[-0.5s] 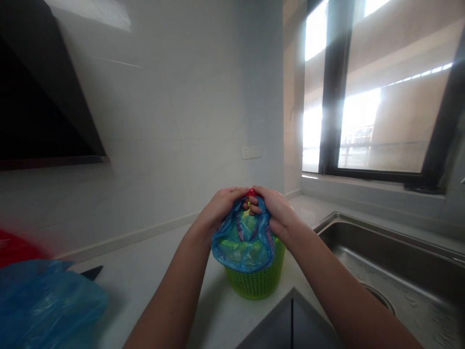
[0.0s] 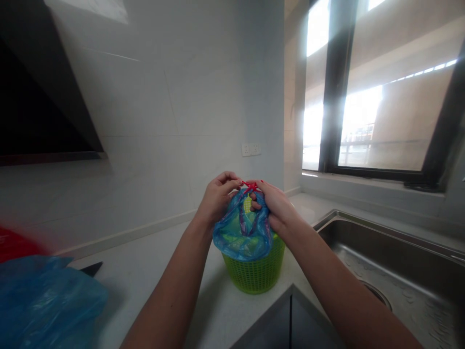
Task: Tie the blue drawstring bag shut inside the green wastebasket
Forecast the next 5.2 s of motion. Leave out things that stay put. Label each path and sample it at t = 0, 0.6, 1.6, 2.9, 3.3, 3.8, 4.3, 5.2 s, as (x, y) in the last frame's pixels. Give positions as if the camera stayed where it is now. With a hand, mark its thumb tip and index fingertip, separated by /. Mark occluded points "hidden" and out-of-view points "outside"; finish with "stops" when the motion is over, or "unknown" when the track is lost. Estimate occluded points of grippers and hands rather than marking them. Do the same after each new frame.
left hand: (245, 184)/(237, 180) (258, 191)/(254, 190) (251, 194)/(252, 196) (246, 193)/(253, 192) (244, 193)/(246, 192) (248, 191)/(249, 200) (245, 187)/(258, 188) (243, 193)/(249, 187)
right hand: (252, 184)/(248, 184) (252, 192)/(258, 193) (258, 194)/(252, 196) (253, 203)/(245, 207) (254, 203)/(252, 207) (260, 198)/(258, 201) (257, 196)/(256, 200) (249, 190)/(245, 189)

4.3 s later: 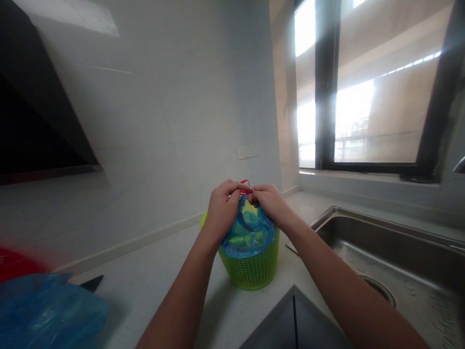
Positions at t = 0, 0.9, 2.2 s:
blue bag with red drawstring: (247, 230) (243, 227) (241, 207)
left hand: (240, 191)/(252, 191) (239, 197)/(244, 190) (199, 186)/(188, 186)
right hand: (253, 200)/(252, 204) (244, 194)/(240, 193) (285, 172)/(290, 173)

